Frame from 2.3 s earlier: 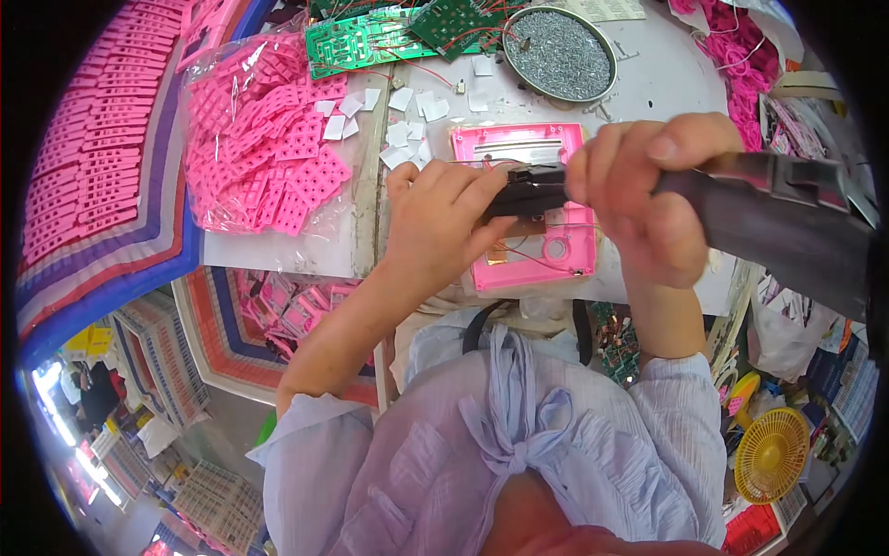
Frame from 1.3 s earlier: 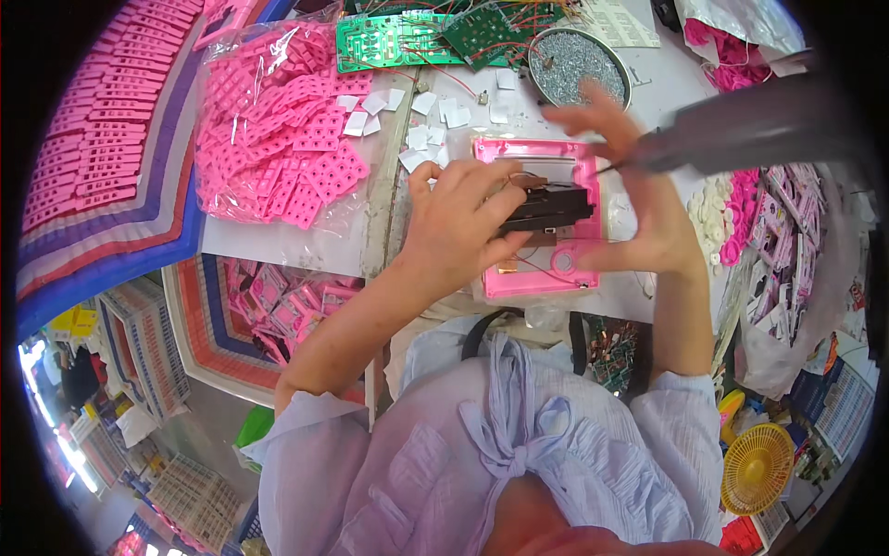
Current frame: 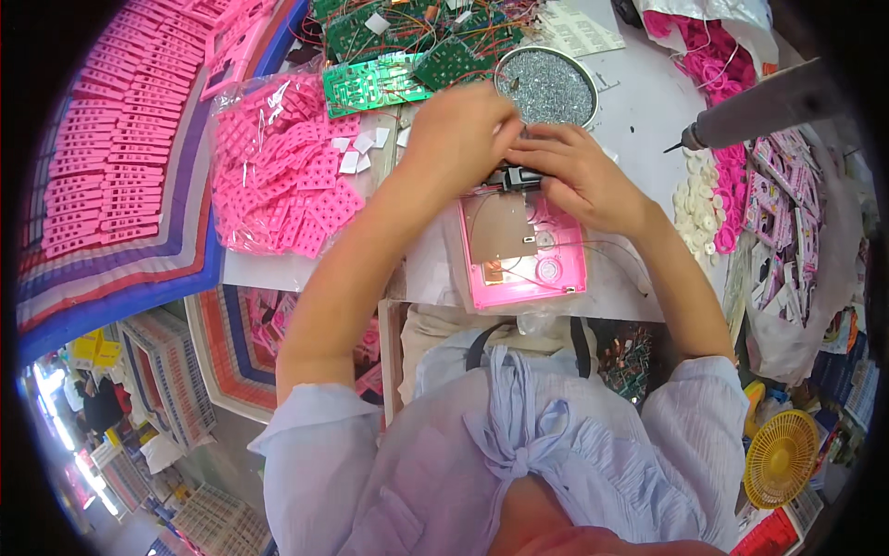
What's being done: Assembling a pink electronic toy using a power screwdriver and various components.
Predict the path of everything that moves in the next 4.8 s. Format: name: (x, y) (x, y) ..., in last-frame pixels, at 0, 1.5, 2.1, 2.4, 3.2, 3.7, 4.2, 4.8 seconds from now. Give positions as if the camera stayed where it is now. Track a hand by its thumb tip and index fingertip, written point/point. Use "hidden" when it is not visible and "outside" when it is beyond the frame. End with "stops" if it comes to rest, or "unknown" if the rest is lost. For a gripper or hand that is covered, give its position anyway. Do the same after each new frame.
gray power screwdriver: (761, 108) (735, 189) (665, 106) (614, 103) (711, 39) stops
pink toy panel with circuit board: (522, 239) (522, 239) (522, 239) (538, 246) (303, 377) hidden hidden hidden
black plastic mechanism: (511, 177) (538, 172) (537, 176) (540, 178) (294, 338) hidden hidden hidden
pink toy panel frame: hidden hidden hidden hidden hidden (247, 1) (258, 10) (333, 139)
left hand: (520, 142)/(510, 126) (544, 210)/(540, 203) (526, 196)/(525, 173) (525, 192)/(526, 169) (293, 349)/(290, 336) (249, 34)/(232, 27) (280, 19)/(263, 20) (293, 196)/(298, 202)
right hand: (553, 186)/(517, 155) (663, 195)/(649, 121) (563, 110)/(573, 100) (527, 124)/(546, 121) (681, 208)/(671, 192) (686, 89)/(694, 36) (656, 119)/(659, 59) (605, 183)/(602, 158)

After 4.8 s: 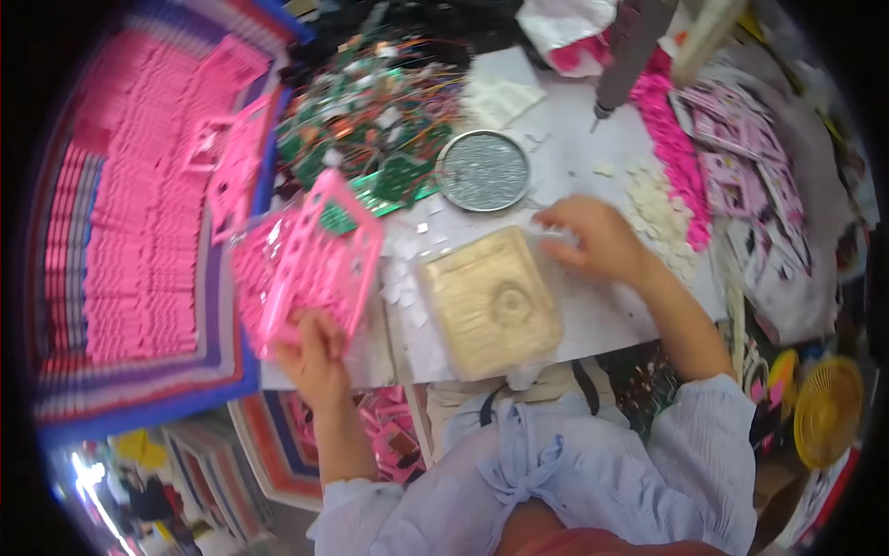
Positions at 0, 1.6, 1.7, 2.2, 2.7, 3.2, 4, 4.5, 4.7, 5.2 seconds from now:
pink toy panel frame: (322, 264) (365, 304) (367, 304) (363, 311) (481, 330) (421, 323) (527, 337) (498, 270) (509, 272) (494, 276)
Hello Kitty faceplate: hidden hidden hidden hidden hidden (723, 184) (480, 296) (435, 284) (443, 314) (465, 314)
left hand: (302, 311)/(307, 315) (355, 360)/(363, 362) (357, 361)/(363, 362) (347, 385)/(359, 380) (418, 348)/(414, 301) (376, 329)/(340, 286) (472, 345)/(456, 298) (438, 312)/(313, 264) (454, 329)/(350, 256) (478, 332)/(393, 263)
right hand: (557, 236)/(550, 214) (528, 324)/(519, 313) (523, 325)/(518, 317) (514, 325)/(514, 315) (519, 348)/(504, 336) (716, 197)/(728, 184) (572, 303)/(585, 212) (490, 358)/(478, 286) (514, 333)/(499, 263) (497, 354)/(487, 250)

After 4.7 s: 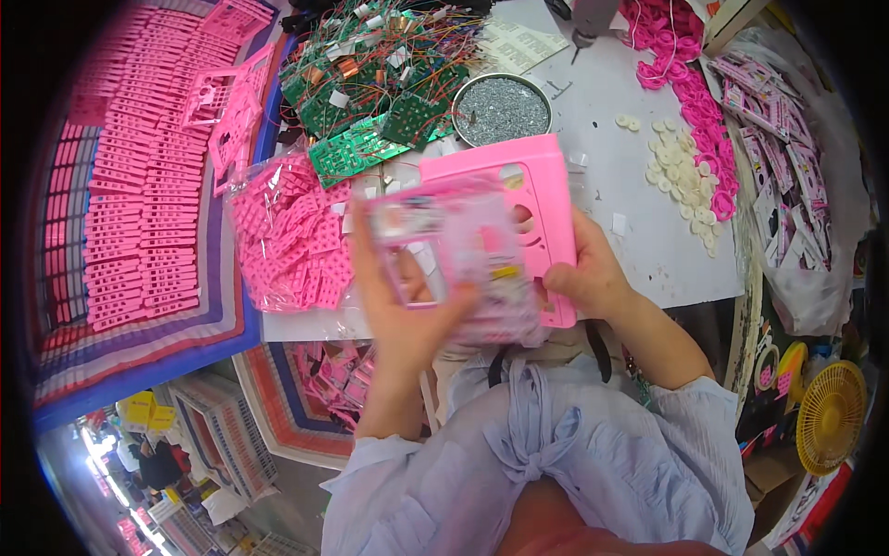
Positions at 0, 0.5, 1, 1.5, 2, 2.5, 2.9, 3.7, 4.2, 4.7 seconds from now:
pink toy panel frame: (525, 215) (508, 221) (498, 233) (454, 236) (470, 228) (462, 230) (515, 270) (502, 243) stops
Hello Kitty faceplate: (451, 261) (475, 262) (474, 269) (455, 256) (469, 244) (468, 249) hidden hidden hidden hidden
small white plastic disc: hidden hidden hidden hidden hidden hidden hidden (622, 121) (524, 262) (527, 253)
left hand: (463, 278)/(351, 199) (489, 283)/(398, 207) (496, 284)/(400, 214) (386, 237)/(397, 218) (405, 262)/(431, 246) (371, 232)/(392, 202) (462, 317)/(469, 285) (504, 303)/(517, 268) (522, 277)/(516, 274) (510, 287)/(510, 268)
right hand: (529, 284)/(514, 208) (510, 306)/(501, 193) (512, 315)/(489, 209) (524, 310)/(496, 249) (538, 288)/(517, 267) (532, 268)/(513, 245) (563, 260)/(536, 219) (620, 138)/(610, 118) (544, 242)/(534, 228) (541, 247)/(541, 235)

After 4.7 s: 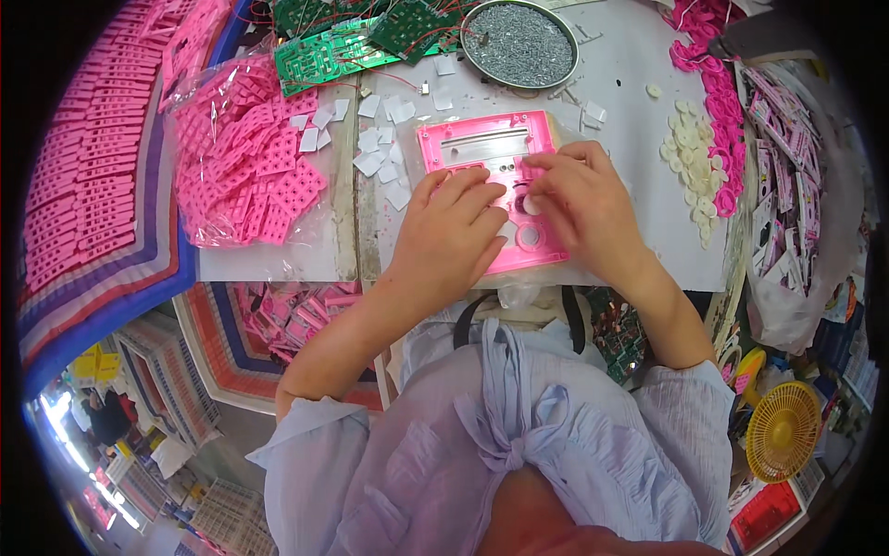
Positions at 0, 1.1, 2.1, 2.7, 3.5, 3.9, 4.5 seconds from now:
gray power screwdriver: hidden hidden (752, 193) (697, 191) (766, 133) (752, 111) (738, 39)
green and brown wired circuit board: (303, 64) (303, 64) (303, 64) (303, 64) (303, 64) (318, 62) (458, 174)
left hand: (496, 238)/(501, 216) (508, 162)/(504, 141) (538, 198)/(542, 190) (526, 232)/(521, 210) (364, 104)/(342, 108) (322, 52)/(298, 68) (447, 208)/(425, 214)
right hand: (542, 198)/(544, 185) (540, 193)/(547, 164) (703, 212)/(677, 127) (596, 208)/(596, 164) (720, 129)/(692, 67) (688, 106)/(668, 61) (545, 192)/(501, 163)

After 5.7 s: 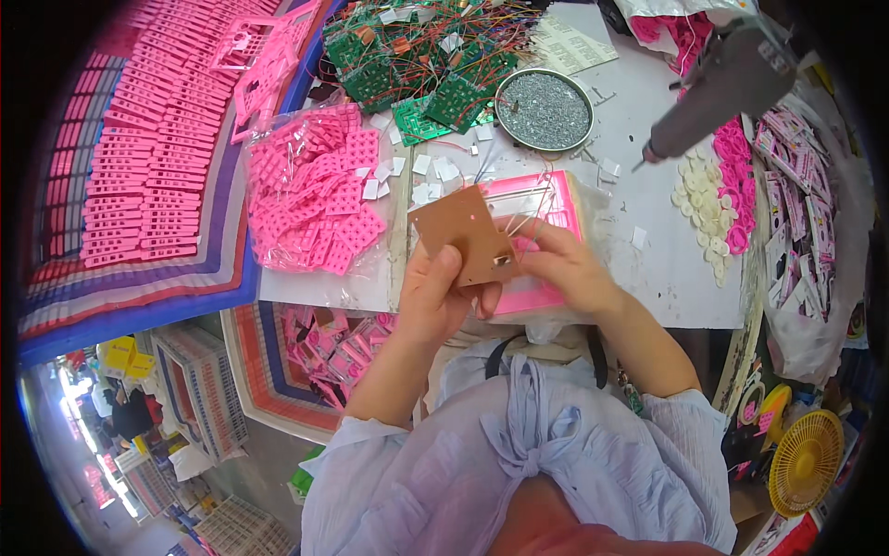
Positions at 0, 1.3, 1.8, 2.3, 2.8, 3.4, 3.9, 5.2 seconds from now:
green and brown wired circuit board: (464, 238) (527, 292) (474, 350) (480, 370) (542, 401) (525, 380) (524, 353) (498, 240)
pink button keypad: hidden hidden hidden (397, 250) (531, 271) (496, 243) hidden hidden
left hand: (446, 249)/(480, 216) (519, 347)/(525, 305) (459, 351)/(471, 334) (463, 370)/(477, 353) (519, 391)/(539, 378) (503, 381)/(523, 361) (502, 365)/(515, 347) (494, 317)/(490, 276)
right hand: (513, 242)/(486, 248) (541, 306)/(508, 267) (420, 184)/(397, 171) (410, 247)/(387, 242) (527, 277)/(519, 251) (509, 254)/(494, 207) (513, 309)/(488, 233) (519, 227)/(507, 195)

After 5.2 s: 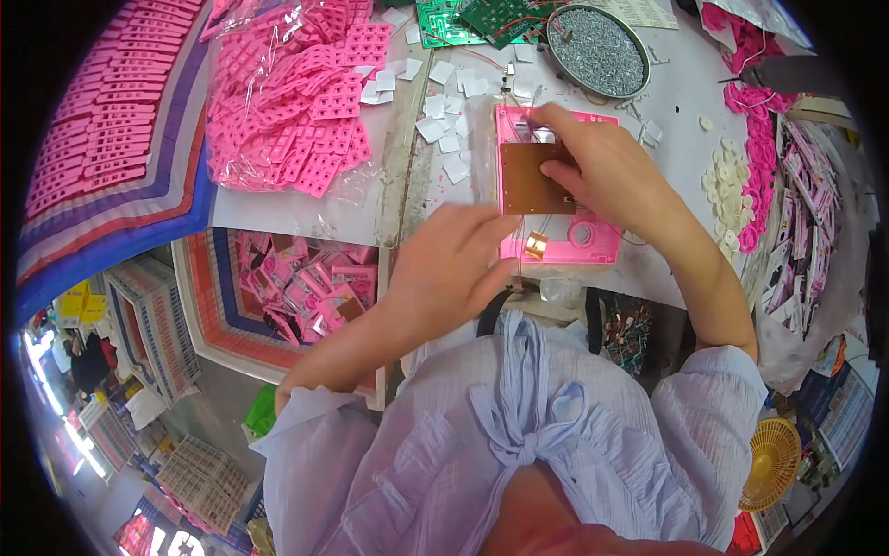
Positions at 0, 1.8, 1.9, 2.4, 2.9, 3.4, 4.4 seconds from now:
gray power screwdriver: (803, 75) (803, 75) (803, 75) (768, 131) (710, 215) (721, 165) (813, 214)
green and brown wired circuit board: (536, 178) (576, 177) (560, 184) (543, 177) (536, 166) (536, 170) (568, 175)
left hand: (509, 267)/(514, 218) (526, 204)/(528, 192) (528, 208)/(529, 196) (528, 219)/(529, 213) (534, 225)/(529, 213) (537, 242)/(544, 210) (596, 36)/(590, 39)
right hand: (552, 168)/(545, 129) (581, 245)/(565, 205) (658, 225)/(651, 185) (690, 164)/(672, 74) (592, 220)/(607, 156) (594, 145)/(613, 119) (751, 186)/(764, 132)

